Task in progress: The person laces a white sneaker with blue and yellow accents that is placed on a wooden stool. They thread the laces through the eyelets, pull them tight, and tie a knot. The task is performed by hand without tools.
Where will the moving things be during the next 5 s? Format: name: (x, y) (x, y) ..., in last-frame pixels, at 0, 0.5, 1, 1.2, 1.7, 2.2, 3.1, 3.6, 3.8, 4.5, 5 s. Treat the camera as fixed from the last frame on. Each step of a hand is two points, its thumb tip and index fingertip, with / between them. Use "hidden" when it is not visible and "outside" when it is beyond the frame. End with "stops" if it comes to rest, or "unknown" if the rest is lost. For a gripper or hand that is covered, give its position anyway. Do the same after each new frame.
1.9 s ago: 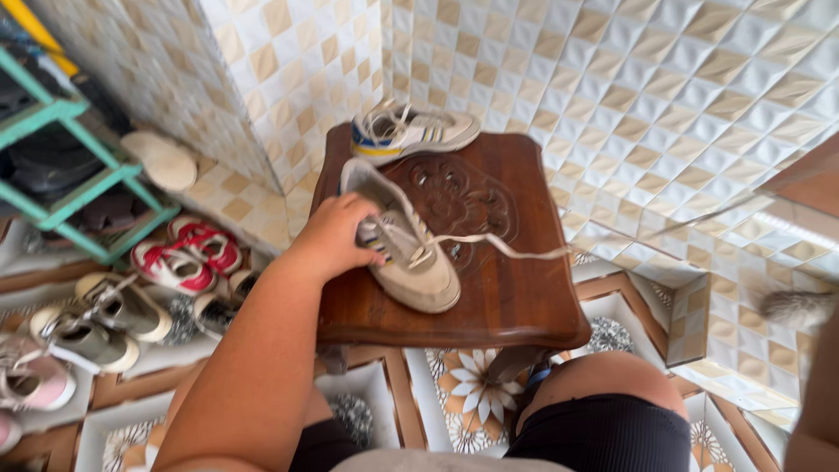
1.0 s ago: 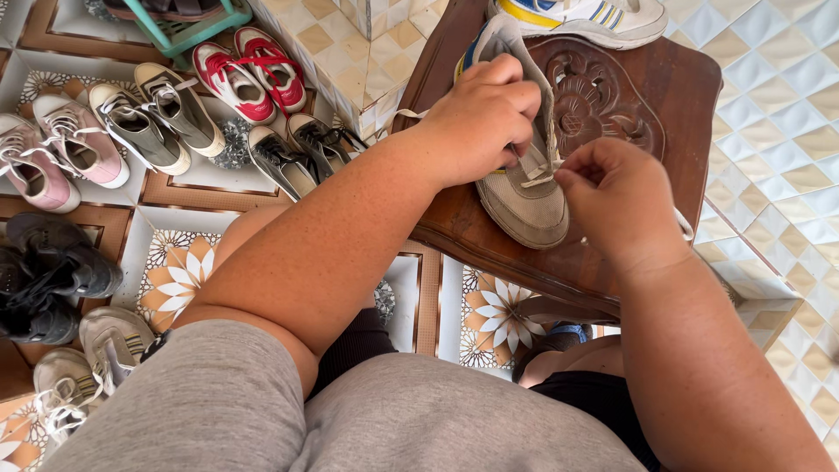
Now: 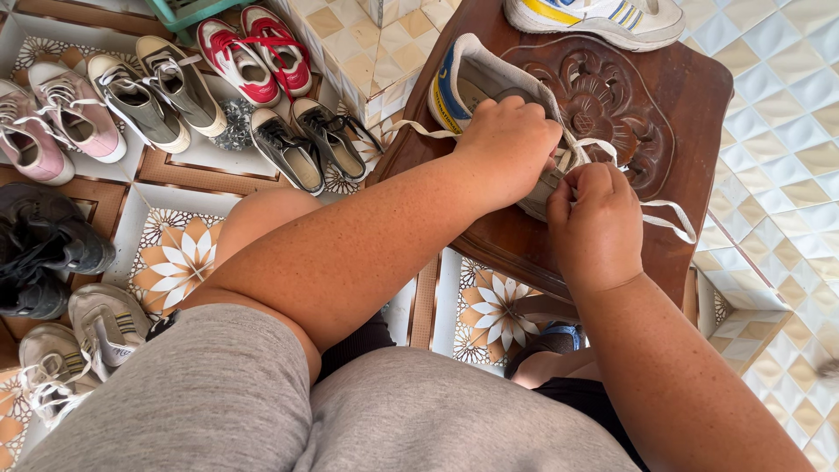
white sneaker with blue and yellow accents: (511, 118) (505, 117) (505, 116) (505, 116) (507, 116) (508, 122) (505, 130) (529, 146) (532, 151) (538, 153) (546, 150)
white shoelace: (586, 147) (581, 146) (582, 145) (584, 144) (584, 144) (589, 144) (550, 199) (605, 150) (590, 167) (553, 210) (558, 209)
left hand: (550, 159)/(543, 149) (548, 158)/(544, 146) (549, 159)/(544, 146) (551, 160)/(545, 148) (550, 160)/(544, 153) (529, 189)/(534, 155) (534, 180)/(540, 172) (533, 190)/(540, 172) (533, 190)/(541, 171) (539, 188)/(544, 173) (545, 181)/(542, 170)
right hand: (563, 186)/(573, 184) (551, 189)/(562, 185) (552, 188)/(561, 186) (563, 181)/(572, 181) (554, 182)/(563, 179) (554, 182)/(562, 175) (560, 169)/(558, 171) (802, 79)/(775, 85) unknown

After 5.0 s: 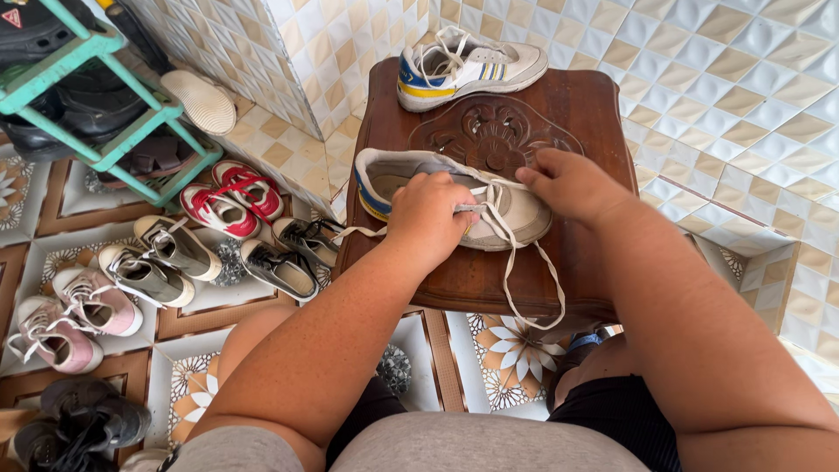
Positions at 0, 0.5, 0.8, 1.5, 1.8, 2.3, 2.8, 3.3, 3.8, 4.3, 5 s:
white sneaker with blue and yellow accents: (454, 199) (456, 197) (414, 190) (417, 193) (422, 198) (424, 195) (426, 200) (426, 200) (426, 200) (416, 212) (418, 227)
white shoelace: (509, 233) (509, 226) (484, 204) (478, 180) (488, 168) (520, 154) (529, 159) (507, 210) (474, 178) (480, 228) (550, 181)
left hand: (476, 219)/(470, 211) (478, 213)/(470, 206) (451, 195)/(447, 187) (455, 211)/(447, 197) (459, 214)/(448, 197) (462, 215)/(448, 196) (553, 252)/(562, 229) (453, 176)/(462, 180) (451, 166)/(444, 164) (441, 161)/(438, 158) (448, 165)/(445, 169)
right hand: (524, 184)/(536, 186) (525, 178)/(532, 173) (523, 164)/(539, 158) (511, 156)/(516, 173) (577, 123)/(574, 123) outside/(779, 29) (628, 65)/(611, 81) (609, 141)/(646, 104) (489, 173)/(484, 168) (466, 183)/(477, 186) (461, 180)/(469, 185)

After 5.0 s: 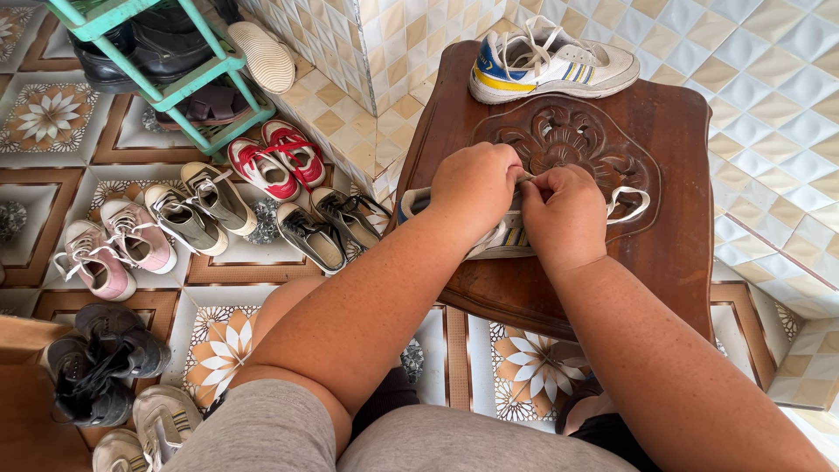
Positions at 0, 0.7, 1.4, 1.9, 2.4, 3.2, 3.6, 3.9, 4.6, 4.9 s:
white sneaker with blue and yellow accents: (485, 226) (493, 222) (506, 223) (505, 221) (509, 221) (512, 211) (496, 207) (491, 208) (494, 215) (494, 215)
white shoelace: (623, 203) (549, 225) (562, 223) (571, 222) (568, 174) (554, 193) (536, 187) (531, 194) (503, 227) (504, 227)
left hand: (518, 169)/(513, 172) (506, 188)/(512, 180) (504, 199)/(509, 193) (507, 193)/(505, 187) (512, 195)/(509, 187) (525, 225)/(516, 209) (519, 228)/(517, 205) (518, 228)/(518, 205) (517, 204)/(526, 204) (509, 216)/(520, 212)

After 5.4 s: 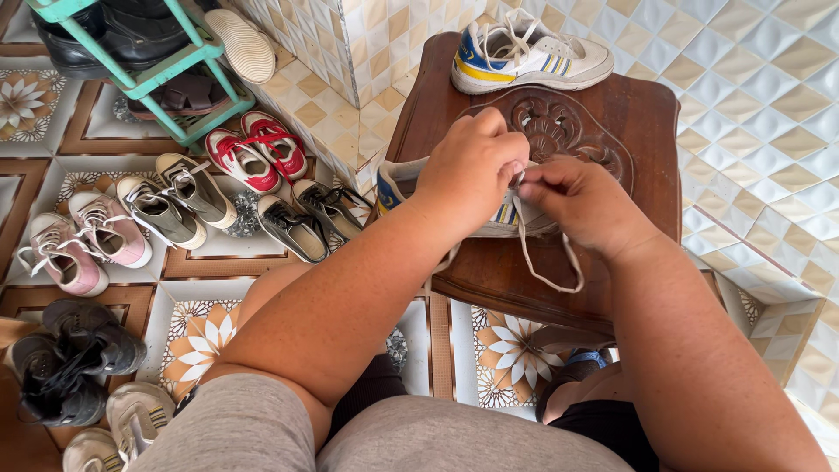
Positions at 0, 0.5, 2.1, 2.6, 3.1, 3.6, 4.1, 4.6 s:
white sneaker with blue and yellow accents: (475, 199) (482, 208) (482, 205) (487, 202) (491, 200) (484, 215) (476, 213) (474, 212)
white shoelace: (522, 229) (545, 185) hidden hidden (591, 233) (515, 188) (490, 211) (489, 215)
left hand: (515, 172)/(514, 171) (498, 252)/(509, 172) (504, 247)/(517, 178) (509, 241)/(519, 171) (525, 228)/(521, 149) (498, 166)/(494, 164) stops
right hand: (521, 196)/(518, 189) (623, 125)/(625, 130) unknown

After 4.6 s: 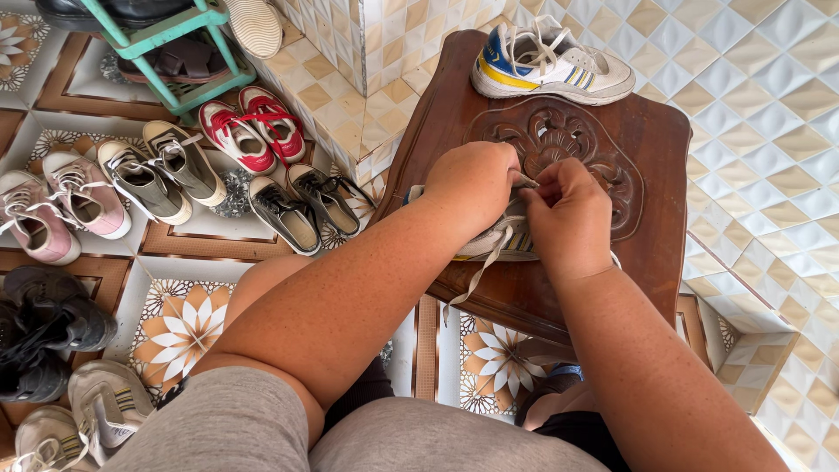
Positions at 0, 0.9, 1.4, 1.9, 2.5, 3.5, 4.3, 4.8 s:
white shoelace: (503, 231) (510, 223) (540, 207) (579, 195) (534, 204) (539, 189) stops
left hand: (516, 176)/(510, 177) (512, 192)/(513, 186) (513, 200)/(509, 188) (514, 198)/(505, 190) (517, 194)/(507, 184) (516, 238)/(519, 212) (520, 223)/(527, 214) (519, 223)/(527, 216)
right hand: (526, 193)/(540, 188) (522, 201)/(526, 181) (561, 161)/(559, 164) outside (570, 182)/(568, 180) (544, 234)/(551, 219) (531, 233)/(542, 228) (537, 232)/(537, 222)

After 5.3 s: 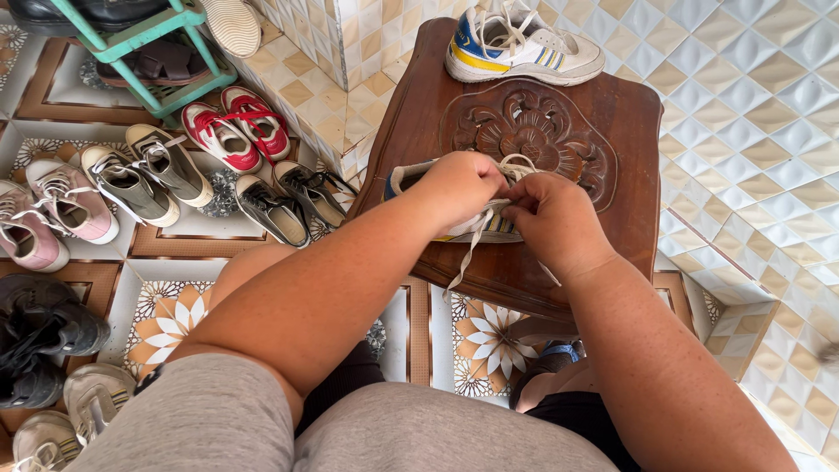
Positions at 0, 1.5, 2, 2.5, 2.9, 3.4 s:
white sneaker with blue and yellow accents: (477, 207) (481, 213) (496, 195) (492, 213) (477, 220) (475, 216)
white shoelace: (496, 207) hidden hidden hidden (515, 201) (499, 226)
left hand: (504, 185)/(505, 192) (471, 179)/(500, 164) (473, 162)/(493, 145) (483, 178)/(496, 173) (491, 164)/(485, 164) (491, 159)/(483, 164)

